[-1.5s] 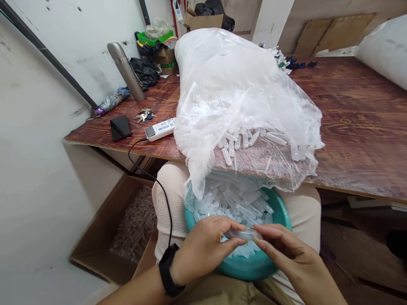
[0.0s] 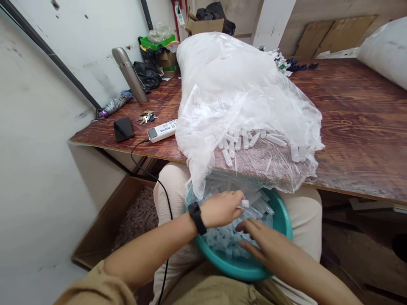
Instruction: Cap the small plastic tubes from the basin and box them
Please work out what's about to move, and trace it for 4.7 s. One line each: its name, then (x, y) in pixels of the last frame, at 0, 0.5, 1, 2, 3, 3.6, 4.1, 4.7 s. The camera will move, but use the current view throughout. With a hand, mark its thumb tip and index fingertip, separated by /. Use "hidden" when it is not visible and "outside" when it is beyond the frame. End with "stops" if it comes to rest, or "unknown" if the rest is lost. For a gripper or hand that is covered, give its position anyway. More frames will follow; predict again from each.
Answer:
small translucent plastic tube: (244, 203) (240, 200) (217, 203) (220, 212) (256, 204) (215, 198) (207, 206) (213, 215)
small translucent plastic tube: hidden (247, 205) (226, 207) (239, 217) hidden hidden hidden hidden
small translucent plastic tube: hidden hidden hidden hidden hidden (226, 204) (226, 205) (235, 213)
small translucent plastic cap: hidden hidden (248, 213) (252, 224) hidden hidden hidden hidden
small translucent plastic cap: hidden hidden hidden hidden hidden hidden (244, 214) (249, 221)
left hand: (243, 210)/(243, 204) (242, 211)/(239, 202) (233, 203)/(231, 205) (240, 213)/(230, 208) (255, 211)/(256, 205) (233, 199)/(229, 199) (228, 201)/(218, 195) (234, 209)/(226, 202)
right hand: (241, 240)/(238, 235) (233, 249)/(224, 247) (248, 216)/(242, 204) (252, 221)/(244, 227) (231, 244)/(218, 239) (245, 250)/(228, 240) (242, 215)/(237, 205) (248, 217)/(243, 226)

